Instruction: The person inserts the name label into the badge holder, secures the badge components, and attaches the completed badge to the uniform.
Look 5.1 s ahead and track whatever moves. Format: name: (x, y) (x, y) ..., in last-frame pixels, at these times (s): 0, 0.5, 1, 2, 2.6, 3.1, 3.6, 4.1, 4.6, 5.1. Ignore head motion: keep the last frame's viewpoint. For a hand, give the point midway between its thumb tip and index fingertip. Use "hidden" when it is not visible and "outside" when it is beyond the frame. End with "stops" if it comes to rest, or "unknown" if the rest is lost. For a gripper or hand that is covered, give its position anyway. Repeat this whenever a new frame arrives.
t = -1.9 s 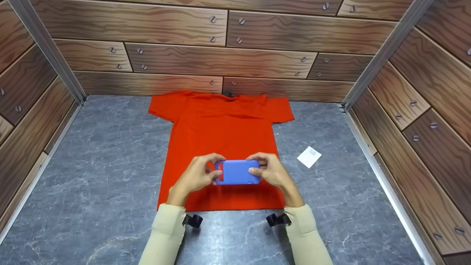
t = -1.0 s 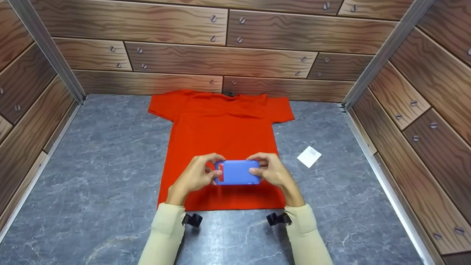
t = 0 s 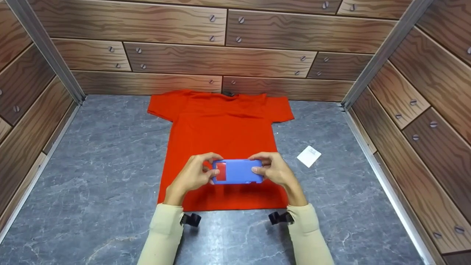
blue badge holder frame with clear window: (231, 172) (230, 172) (229, 171) (228, 171) (228, 171) (222, 169) stops
solid blue badge back cover: (244, 172) (246, 171) (247, 171) (249, 170) (250, 170) (258, 168) (267, 166) (277, 164) (292, 163) (301, 166)
left hand: (229, 170) (229, 169) (229, 170) (227, 168) (226, 169) (221, 167) stops
right hand: (256, 168) (258, 168) (259, 168) (261, 167) (262, 167) (270, 165) (279, 163) (289, 162) (303, 161) (313, 164)

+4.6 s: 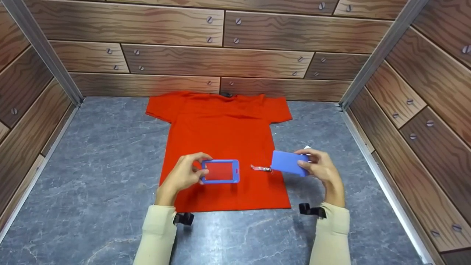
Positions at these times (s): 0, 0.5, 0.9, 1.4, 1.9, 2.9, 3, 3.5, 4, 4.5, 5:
solid blue badge back cover: (290, 163) (299, 166) (300, 167) (303, 169) (297, 177) (294, 180) stops
right hand: (301, 161) (311, 164) (311, 165) (313, 167) (307, 174) (303, 177) (302, 177) (301, 176) (302, 177) (305, 171) (312, 156)

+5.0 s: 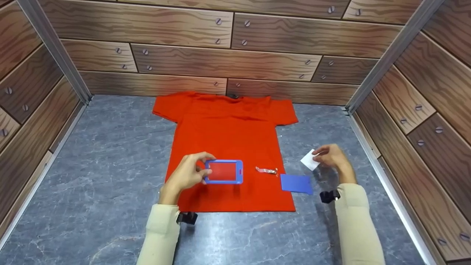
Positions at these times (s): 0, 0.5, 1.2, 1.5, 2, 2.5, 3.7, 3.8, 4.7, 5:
white paper name label: (311, 160) (311, 160) (312, 160) (309, 161) (308, 157) (305, 155) (296, 154) (294, 154) (281, 160) (280, 161)
right hand: (318, 160) (323, 155) (320, 158) (320, 160) (320, 157) (318, 155) (309, 151) (308, 151) (295, 158) (295, 158)

